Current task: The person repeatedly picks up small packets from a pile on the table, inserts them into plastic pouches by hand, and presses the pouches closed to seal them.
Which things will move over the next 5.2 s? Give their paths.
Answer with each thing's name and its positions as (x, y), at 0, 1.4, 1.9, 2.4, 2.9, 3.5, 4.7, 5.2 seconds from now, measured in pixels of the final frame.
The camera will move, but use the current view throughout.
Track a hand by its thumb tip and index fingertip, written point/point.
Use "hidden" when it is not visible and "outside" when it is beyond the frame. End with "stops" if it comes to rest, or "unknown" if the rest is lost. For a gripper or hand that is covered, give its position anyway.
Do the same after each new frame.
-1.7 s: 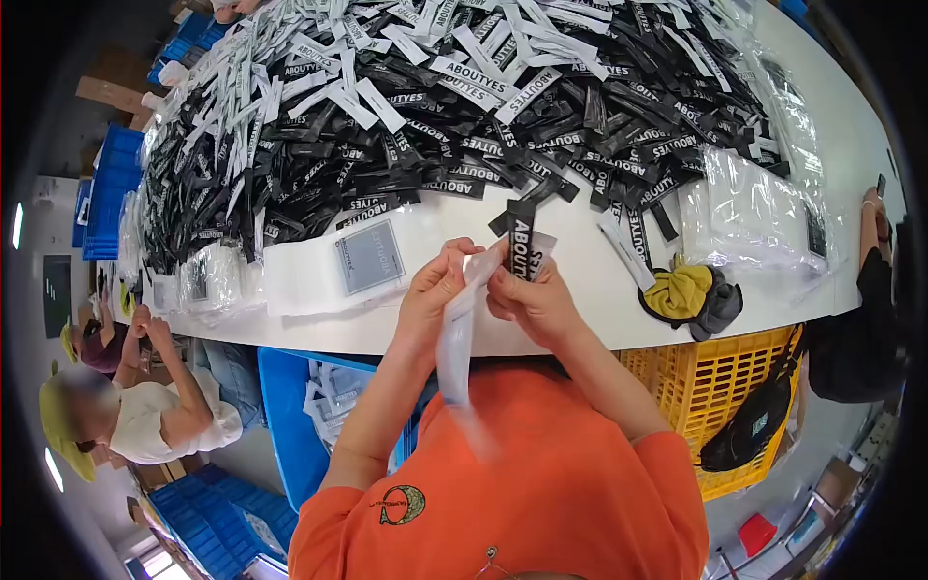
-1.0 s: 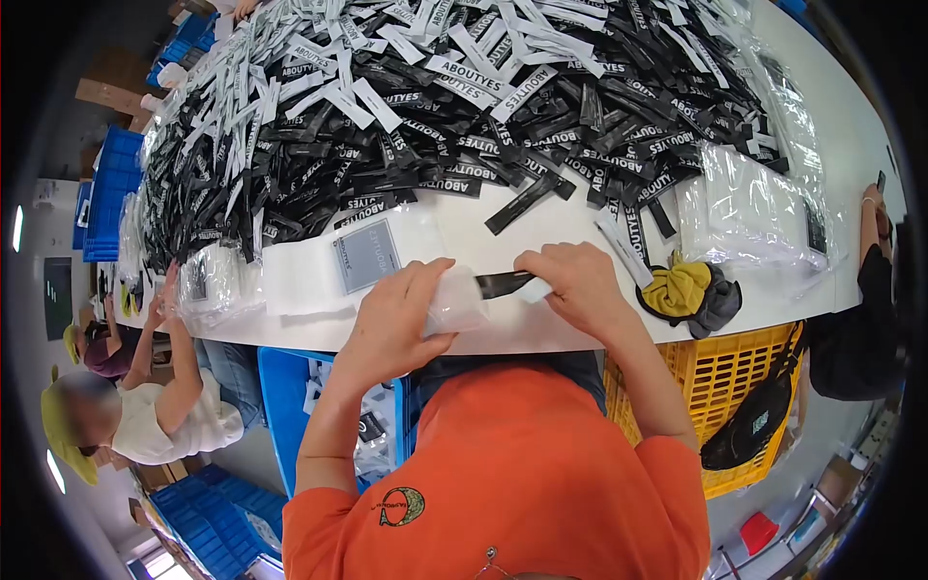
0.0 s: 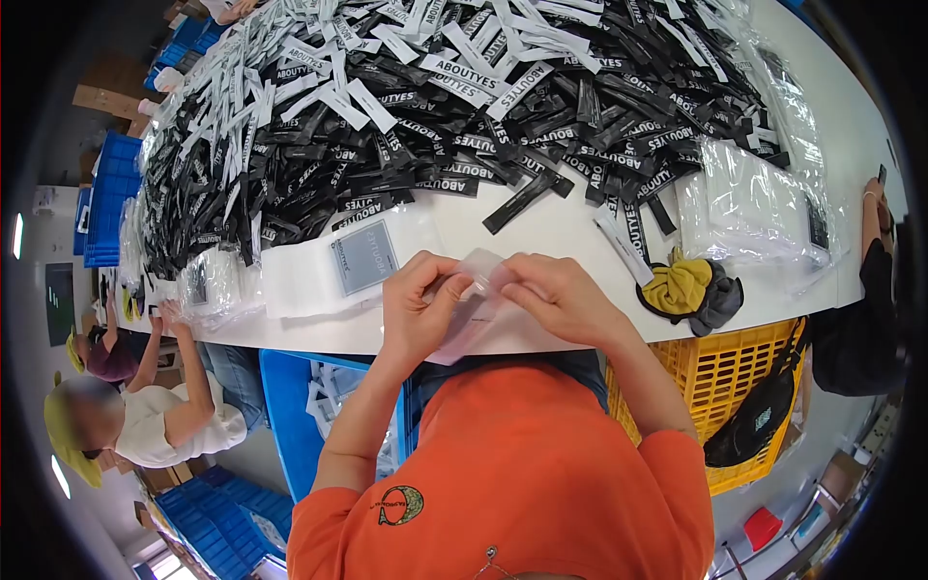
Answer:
frosted plastic pouch: hidden (387, 254) (448, 313) (487, 343) (458, 318) (454, 301) (483, 311) (484, 306)
pair of black and white packets: hidden (520, 219) (521, 259) (538, 252) (522, 290) (519, 294) (488, 313) (482, 325)
left hand: (461, 276)/(461, 272) (409, 230)/(386, 201) (440, 281)/(437, 275) (456, 271)/(472, 272) (480, 339)/(482, 282) (434, 317)/(462, 264) (493, 297)/(478, 262) (455, 263)/(454, 267)
right hand: (513, 288)/(506, 281) (539, 219)/(529, 207) (479, 282)/(485, 284) (493, 272)/(486, 264) (515, 278)/(508, 263) (529, 267)/(534, 264) (507, 292)/(506, 264) (518, 282)/(510, 268)

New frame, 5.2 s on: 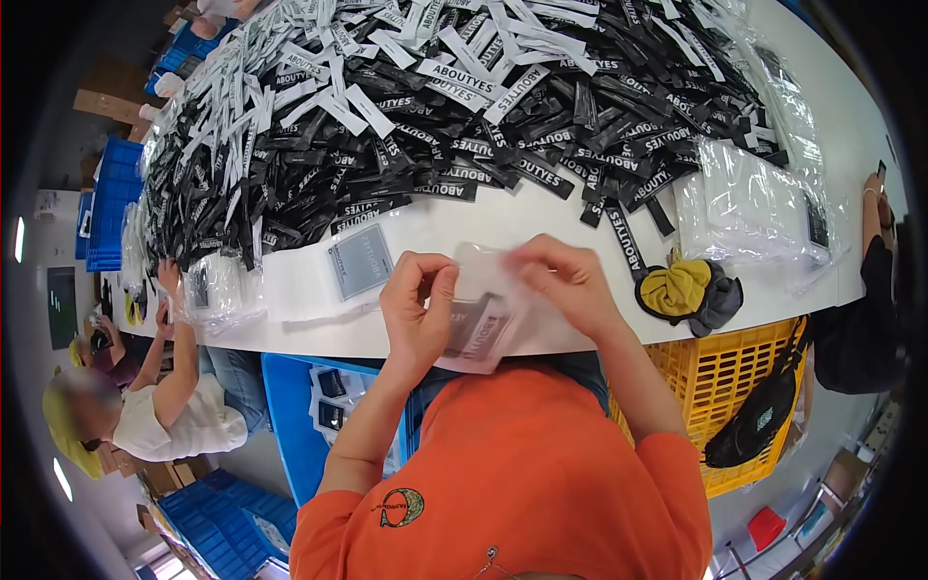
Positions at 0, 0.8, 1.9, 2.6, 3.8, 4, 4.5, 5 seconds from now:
frosted plastic pouch: (481, 309) (350, 392) hidden hidden hidden hidden hidden hidden
pair of black and white packets: (480, 328) (347, 403) hidden hidden hidden hidden hidden hidden
frosted plastic pouch: hidden (375, 259) (447, 307) (455, 324) (446, 298) (441, 294) (483, 302) (471, 307)
pair of black and white packets: hidden hidden (511, 272) (519, 271) (507, 287) (490, 294) (496, 298) (476, 312)
left hand: (453, 267)/(452, 270) (327, 373)/(341, 354) (433, 276)/(429, 264) (462, 310)/(473, 299) (446, 330)/(450, 264) (464, 333)/(477, 270) (489, 329)/(490, 259) (465, 275)/(464, 275)
right hand: (516, 285)/(507, 272) (521, 146)/(491, 114) (487, 288)/(487, 282) (486, 303)/(500, 304) (549, 268)/(534, 256) (524, 276)/(511, 259) (497, 285)/(510, 272) (512, 295)/(501, 273)

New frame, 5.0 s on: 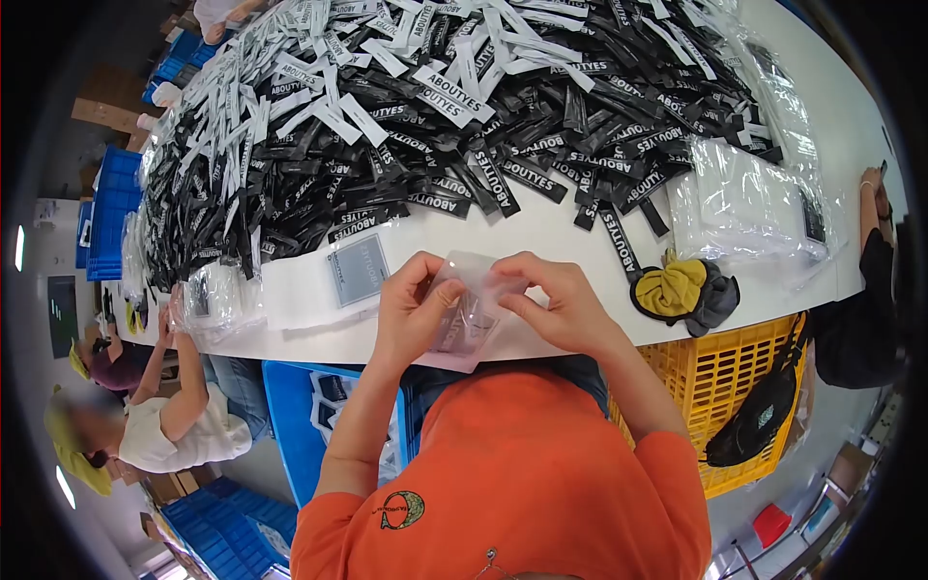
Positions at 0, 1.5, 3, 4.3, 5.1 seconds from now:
frosted plastic pouch: (467, 312) (442, 339) hidden hidden hidden
pair of black and white packets: (470, 318) (449, 342) hidden hidden hidden
frosted plastic pouch: hidden (367, 265) (425, 314) (434, 304) (459, 293)
pair of black and white packets: hidden hidden (490, 274) (513, 288) (490, 284)
left hand: (459, 281)/(457, 281) (402, 290)/(416, 293) (411, 272)/(405, 262) (446, 330)/(442, 265) (487, 315)/(463, 248)
right hand: (505, 299)/(494, 278) (453, 286)/(450, 293) (468, 290)/(464, 277) (531, 275)/(520, 265) (507, 273)/(507, 246)

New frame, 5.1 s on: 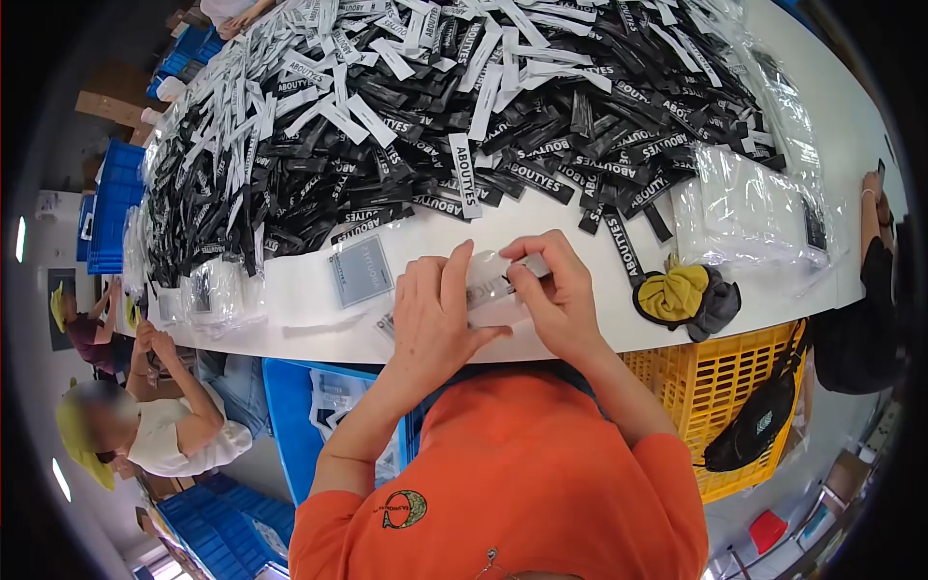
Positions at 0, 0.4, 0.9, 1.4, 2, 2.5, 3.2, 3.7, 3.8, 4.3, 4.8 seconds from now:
frosted plastic pouch: (464, 294) (471, 325) (473, 323) (474, 335) hidden hidden hidden hidden hidden hidden hidden
pair of black and white packets: (496, 286) (477, 326) (482, 337) (484, 338) hidden hidden hidden hidden hidden hidden hidden
frosted plastic pouch: hidden hidden hidden (371, 269) (371, 269) (426, 304) (474, 354) (455, 316) (448, 303) (460, 297) (476, 309)
pair of black and white packets: hidden hidden hidden hidden (466, 174) (491, 279) (517, 251) (516, 284) (507, 286) (479, 297) (484, 310)
left hand: (491, 316)/(470, 250) (462, 283)/(461, 285) (460, 268)/(458, 272) (437, 281)/(444, 291) (381, 278)/(367, 244) (408, 265)/(404, 260) (444, 269)/(463, 271) (473, 333)/(467, 273) (450, 330)/(450, 263) (470, 321)/(462, 241) (462, 288)/(462, 282)
right hand: (513, 276)/(513, 249) (511, 298)/(505, 292) (518, 272)/(516, 273) (472, 283)/(479, 293) (487, 197)/(489, 192) (479, 293)/(465, 269) (489, 269)/(482, 276) (511, 280)/(510, 265) (526, 282)/(521, 268) (511, 309)/(503, 273) (515, 293)/(514, 272)

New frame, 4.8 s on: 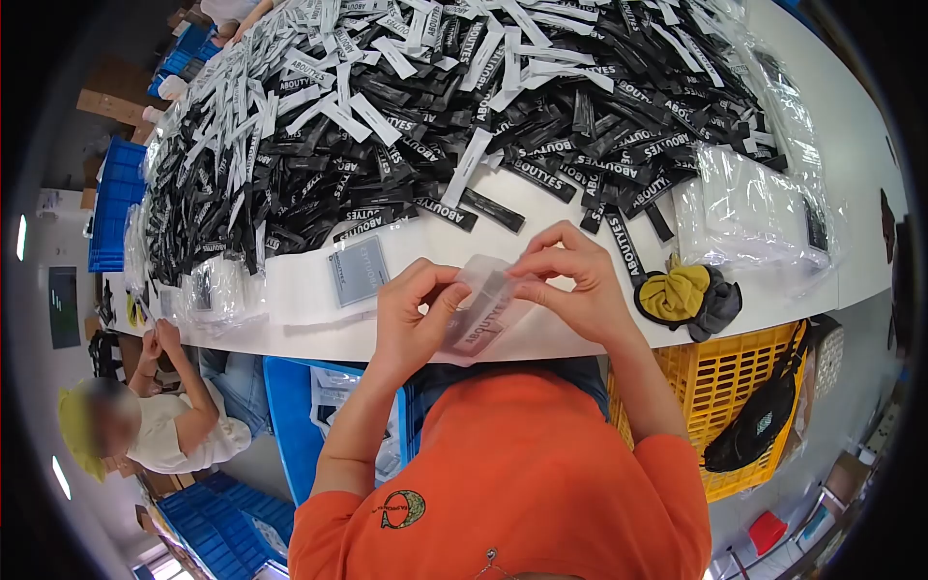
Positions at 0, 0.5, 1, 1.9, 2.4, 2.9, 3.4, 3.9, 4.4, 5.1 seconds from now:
frosted plastic pouch: (477, 307) (482, 309) (486, 312) (488, 311) (343, 392) hidden hidden hidden hidden hidden
pair of black and white packets: (486, 309) (486, 314) (491, 319) (503, 321) (337, 402) hidden hidden hidden hidden hidden
frosted plastic pouch: hidden hidden hidden hidden (368, 270) (382, 267) (437, 326) (443, 337) (454, 356) (455, 315)
pair of black and white packets: hidden hidden hidden hidden hidden (530, 232) (508, 258) (511, 271) (515, 255) (519, 282)
left hand: (464, 286)/(464, 280) (469, 284)/(468, 282) (467, 280)/(468, 278) (482, 278)/(486, 276) (338, 364)/(340, 362) (399, 248)/(377, 223) (431, 309)/(445, 297) (449, 313)/(457, 305) (457, 279)/(462, 285) (477, 347)/(478, 279)
right hand: (517, 292)/(516, 271) (514, 314)/(509, 286) (513, 308)/(503, 284) (496, 275)/(502, 277) (463, 204)/(452, 178) (519, 238)/(525, 230) (471, 292)/(478, 291) (475, 306)/(483, 304) (474, 279)/(469, 257) (509, 278)/(500, 263)

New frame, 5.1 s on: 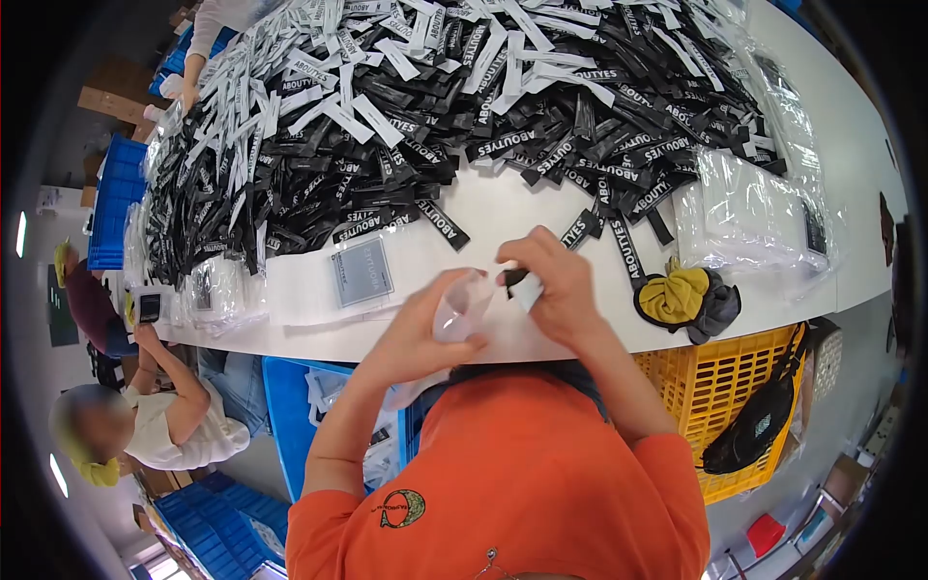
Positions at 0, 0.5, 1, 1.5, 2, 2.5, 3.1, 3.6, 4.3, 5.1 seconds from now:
frosted plastic pouch: (457, 316) (430, 310) (463, 321) (468, 325) (465, 320) (465, 306) (454, 349) hidden hidden hidden
pair of black and white packets: (521, 284) (478, 304) (468, 309) (468, 327) (468, 323) (471, 315) (456, 354) hidden hidden hidden
frosted plastic pouch: hidden hidden hidden hidden hidden hidden (371, 269) (371, 269) (438, 301) (442, 361)
pair of black and white packets: hidden hidden hidden hidden hidden hidden hidden (563, 96) (497, 274) (526, 262)
left hand: (479, 348)/(480, 280) (469, 331)/(470, 251) (463, 288)/(457, 265) (462, 283)/(464, 278) (456, 275)/(458, 271) (440, 270)/(441, 263) (411, 310)/(423, 316) (371, 314)/(365, 285) (425, 268)/(416, 256) (451, 270)/(470, 273)
right hand: (510, 280)/(502, 265) (497, 291)/(483, 270) (503, 297)/(496, 271) (507, 315)/(496, 259) (509, 311)/(496, 253) (509, 269)/(518, 245) (476, 308)/(474, 308) (566, 119)/(567, 104) (477, 285)/(474, 273) (499, 282)/(486, 278)

